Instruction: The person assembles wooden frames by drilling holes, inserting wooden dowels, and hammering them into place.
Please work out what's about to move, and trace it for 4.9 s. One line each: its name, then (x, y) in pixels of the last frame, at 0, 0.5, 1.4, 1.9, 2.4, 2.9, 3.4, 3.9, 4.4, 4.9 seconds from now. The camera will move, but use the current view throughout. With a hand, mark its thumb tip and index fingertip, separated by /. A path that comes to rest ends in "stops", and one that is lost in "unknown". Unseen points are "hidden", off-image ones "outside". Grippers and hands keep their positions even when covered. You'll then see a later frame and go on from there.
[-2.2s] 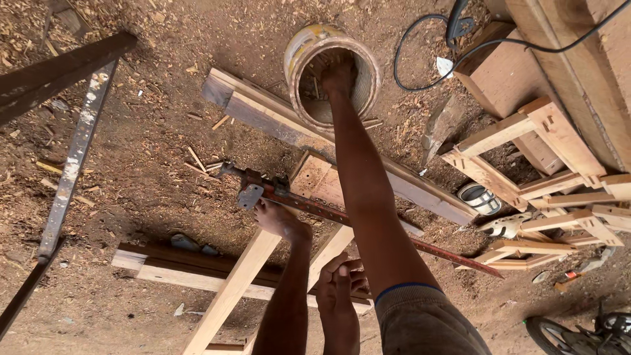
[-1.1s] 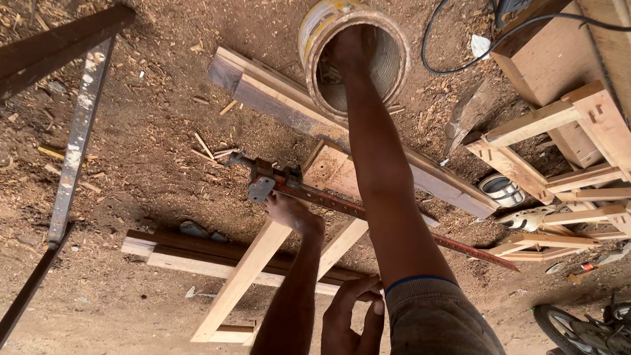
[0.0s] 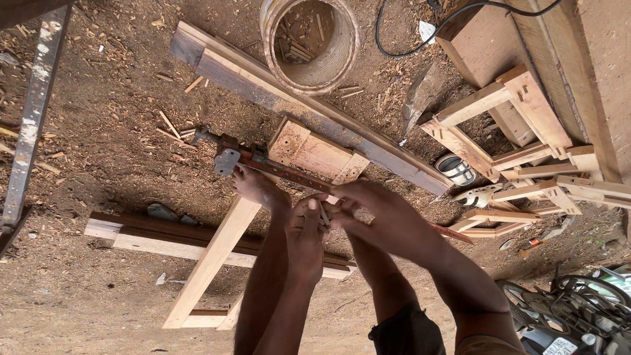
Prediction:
bunch of wooden dowels: (323, 214) (333, 238) (324, 228) (325, 232) (325, 225) (342, 226) (352, 226) (345, 225) (344, 226) (340, 236)
few wooden dowels: hidden hidden hidden hidden (354, 165) (375, 216) (373, 223) (370, 224) (367, 222) (349, 130)
left hand: (312, 201)/(327, 196) (323, 222)/(333, 212) (336, 227)/(337, 215) (340, 228)/(341, 218) (321, 213)/(324, 201) (327, 221)/(335, 198) (351, 228)/(348, 202) (354, 230)/(347, 207) (354, 231)/(349, 208) (343, 236)/(332, 207)
right hand: (338, 217)/(336, 187) (301, 52)/(300, 48) (299, 47)/(299, 49) (298, 45)/(299, 40) (355, 166)/(348, 159) (379, 216)/(366, 204) (378, 228)/(371, 216) (372, 233)/(366, 219) (367, 232)/(365, 219) (349, 142)/(348, 128)

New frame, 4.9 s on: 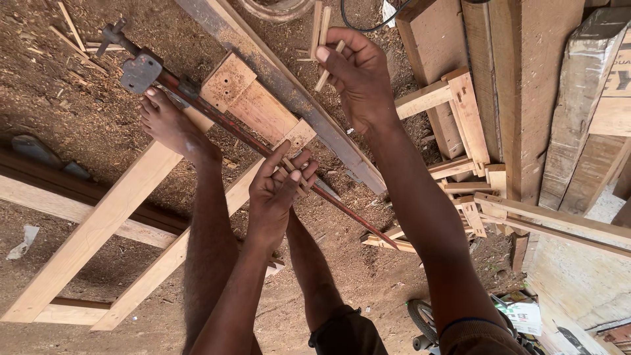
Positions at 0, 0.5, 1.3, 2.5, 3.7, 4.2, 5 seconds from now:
bunch of wooden dowels: (293, 176) (293, 173) (289, 161) (285, 170) (316, 163) hidden hidden
few wooden dowels: (323, 41) (320, 35) (328, 94) (313, 154) (280, 34) outside hidden
left hand: (297, 174)/(289, 143) (297, 173)/(290, 143) (286, 161)/(293, 153) (304, 165)/(303, 156) (322, 155)/(329, 145) (316, 148)/(322, 128) (271, 165)/(278, 136)
right hand: (322, 56)/(323, 39) (320, 42)/(317, 28) (326, 101)/(318, 87) (316, 167)/(314, 146) (276, 37)/(276, 29) outside outside

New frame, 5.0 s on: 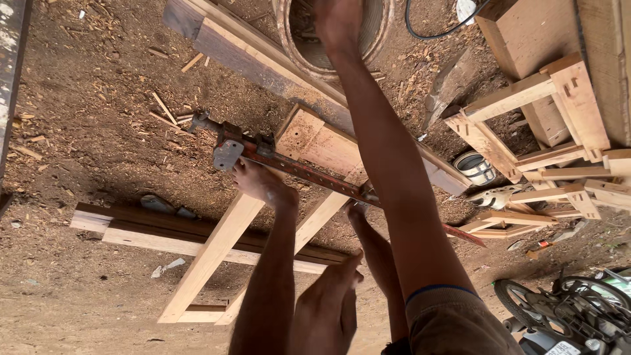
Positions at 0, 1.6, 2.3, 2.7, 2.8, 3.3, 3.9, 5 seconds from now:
hammer: (390, 214) (390, 214) (390, 214) (390, 214) (390, 214) (390, 214) (406, 216) (420, 251)
bunch of wooden dowels: hidden (450, 331) (344, 229) (302, 166) (293, 152) (304, 153) (312, 153) (339, 188)
left hand: (355, 286)/(360, 255) (461, 329)/(463, 306) (349, 225)/(344, 217) (286, 147)/(282, 153) (294, 156)/(290, 155) (312, 156)/(301, 156) (326, 150)/(312, 149) (346, 181)/(346, 178)
right hand: (314, 7)/outside (482, 333)/(476, 311) (439, 231)/(436, 223) (405, 204)/(405, 196) (403, 204)/(404, 193) (397, 201)/(395, 196) (402, 198)/(404, 190) (421, 228)/(427, 218)

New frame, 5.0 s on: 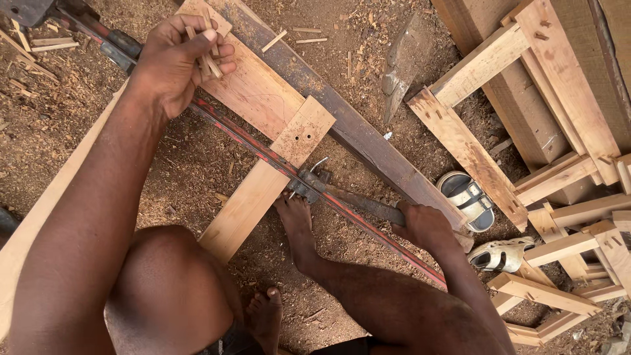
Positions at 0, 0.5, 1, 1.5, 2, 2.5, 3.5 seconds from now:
hammer: (373, 206) (377, 203) (388, 192) (383, 202) (380, 215) (427, 186) (250, 27)
bunch of wooden dowels: (205, 49) (283, 23) (330, 6) (264, 0) (189, 18) (173, 19) (175, 25)
single wooden dowel: (307, 30) (320, 21) (334, 12) (297, 10) (212, 12) hidden hidden
left hand: (212, 31)/(212, 26) (316, 19)/(314, 9) (327, 14)/(321, 10) (293, 9)/(302, 7) (207, 28)/(207, 18) (173, 24)/(177, 27) (180, 27)/(178, 26)
right hand: (393, 228)/(400, 215) (394, 231)/(402, 219) (394, 230)/(402, 218) (395, 228)/(404, 217) (403, 236)/(412, 224) (447, 230)/(468, 214) (305, 118)/(307, 73)

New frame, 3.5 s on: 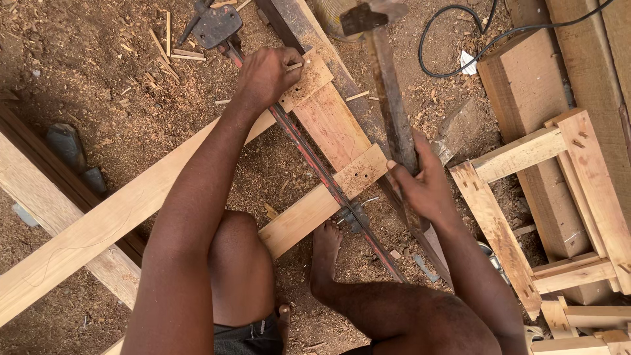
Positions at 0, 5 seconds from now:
right hand: (385, 168)/(396, 132) (389, 145)/(397, 123)

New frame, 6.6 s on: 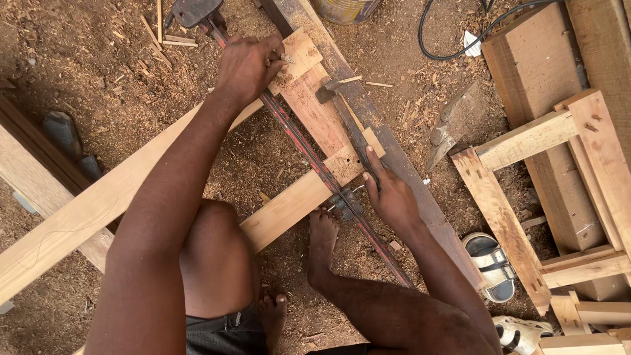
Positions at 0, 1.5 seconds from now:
hammer: (351, 126) (359, 111)

